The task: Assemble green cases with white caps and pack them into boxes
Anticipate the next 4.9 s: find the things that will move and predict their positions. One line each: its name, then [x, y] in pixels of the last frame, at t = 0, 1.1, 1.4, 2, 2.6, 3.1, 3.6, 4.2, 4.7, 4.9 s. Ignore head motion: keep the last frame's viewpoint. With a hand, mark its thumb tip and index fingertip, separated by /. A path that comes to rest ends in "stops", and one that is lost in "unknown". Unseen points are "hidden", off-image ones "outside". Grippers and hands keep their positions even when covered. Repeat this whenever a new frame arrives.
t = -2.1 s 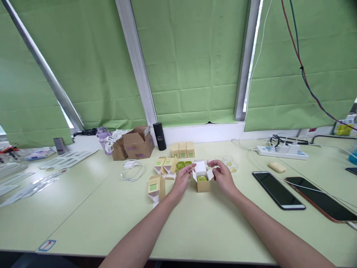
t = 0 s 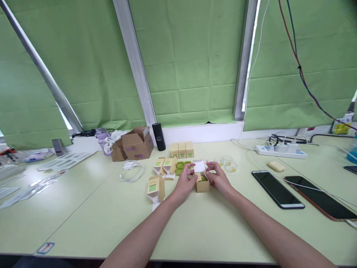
left hand: [200, 174]/[196, 166] [199, 175]/[194, 165] [199, 175]/[195, 169] [199, 174]/[196, 173] [192, 174]/[194, 171] [197, 179]/[197, 179] [196, 181]/[197, 182] [196, 182]/[196, 183] stops
right hand: [206, 173]/[207, 166] [204, 174]/[205, 168] [203, 174]/[205, 168] [207, 170]/[206, 167] [207, 175]/[206, 173] [208, 178]/[207, 178] [208, 180]/[207, 180] [208, 182]/[208, 182] [207, 182]/[209, 184] [207, 183]/[210, 185]

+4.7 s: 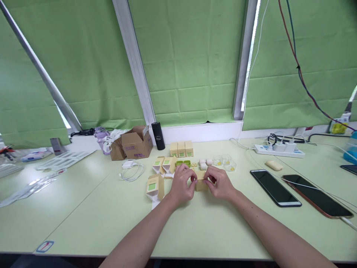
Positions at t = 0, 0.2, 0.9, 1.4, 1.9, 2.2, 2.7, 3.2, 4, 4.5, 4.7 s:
small tan cardboard box: [201, 182] [201, 182] [201, 179] [201, 179] [202, 176] [203, 177] [205, 177] [206, 176] [206, 156] [201, 150] [199, 151]
left hand: [195, 181]/[195, 182] [196, 182]/[196, 184] [188, 176]/[194, 175] [190, 176]/[197, 169] [191, 176]/[196, 176] [190, 174]/[194, 173] [203, 182]/[206, 168] [201, 181]/[209, 170] [186, 176]/[194, 173] [189, 181]/[197, 179] [189, 181]/[197, 179]
right hand: [206, 181]/[208, 182] [206, 182]/[208, 184] [212, 177]/[206, 168] [210, 181]/[203, 169] [212, 172]/[207, 163] [215, 173]/[211, 167] [214, 175]/[210, 173] [213, 173]/[209, 168] [209, 157]/[209, 151] [204, 150]/[202, 145] [203, 151]/[200, 147]

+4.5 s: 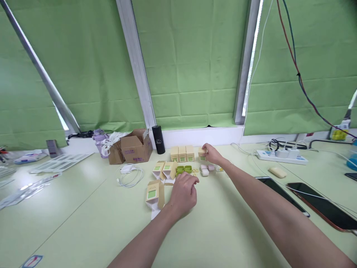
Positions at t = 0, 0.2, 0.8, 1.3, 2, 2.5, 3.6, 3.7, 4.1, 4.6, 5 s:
left hand: [191, 188]/[199, 185] [192, 187]/[200, 186] [192, 188]/[200, 186] [193, 189]/[201, 186] [188, 186]/[197, 182] [183, 192]/[193, 191] unknown
right hand: [206, 155]/[203, 150] [204, 156]/[201, 151] [204, 161]/[201, 159] [203, 157]/[200, 153] [203, 157]/[199, 152] [212, 171]/[207, 169] [211, 182]/[207, 178] [211, 182]/[206, 178] [209, 185]/[205, 181] stops

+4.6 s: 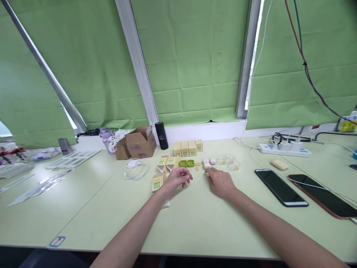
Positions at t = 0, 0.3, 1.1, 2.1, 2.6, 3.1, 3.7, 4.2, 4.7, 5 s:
green plastic case: [183, 170] [183, 170] [184, 170] [192, 174] [198, 176] [201, 169] stops
left hand: [192, 176]/[189, 178] [188, 184]/[186, 185] [179, 173]/[182, 172] [184, 177]/[190, 179] [190, 182]/[196, 183] [194, 171]/[192, 175] [194, 169]/[194, 171] [197, 175]/[198, 163] [196, 172]/[198, 163] [197, 170]/[196, 164]
right hand: [211, 177]/[207, 174] [210, 178]/[207, 174] [208, 177]/[207, 176] [207, 178]/[203, 174] [202, 183]/[200, 171] [205, 175]/[202, 165] [205, 175]/[203, 164] [204, 174]/[204, 162] [205, 170]/[204, 162] [202, 175]/[203, 162]

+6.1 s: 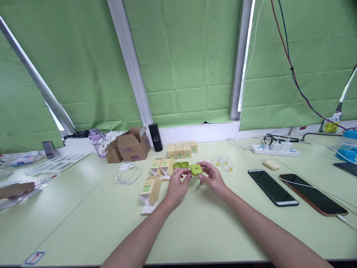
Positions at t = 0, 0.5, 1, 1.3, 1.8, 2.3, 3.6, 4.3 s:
green plastic case: [196, 170] [196, 171] [190, 171] [185, 167] [186, 168] [186, 168] [190, 171] [191, 171]
left hand: [190, 174]/[192, 173] [191, 176]/[191, 167] [189, 176]/[191, 166] [186, 172]/[183, 162] [189, 174]/[185, 163] [188, 174]/[183, 163] [191, 176]/[188, 165] [191, 178]/[190, 166]
right hand: [198, 175]/[198, 166] [200, 176]/[197, 167] [198, 174]/[196, 168] [199, 180]/[192, 173] [194, 181]/[190, 177] [203, 173]/[199, 174] [202, 164]/[202, 163] [198, 170]/[198, 169]

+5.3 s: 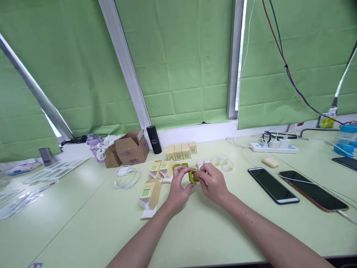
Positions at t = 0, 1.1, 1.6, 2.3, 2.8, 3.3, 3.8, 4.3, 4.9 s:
left hand: [193, 184]/[194, 170] [193, 184]/[196, 171] [191, 180]/[191, 167] [188, 174]/[188, 172] [191, 175]/[191, 176] stops
right hand: [200, 174]/[195, 177] [199, 175]/[195, 179] [200, 179]/[192, 167] [202, 178]/[195, 166] [201, 180]/[194, 169] stops

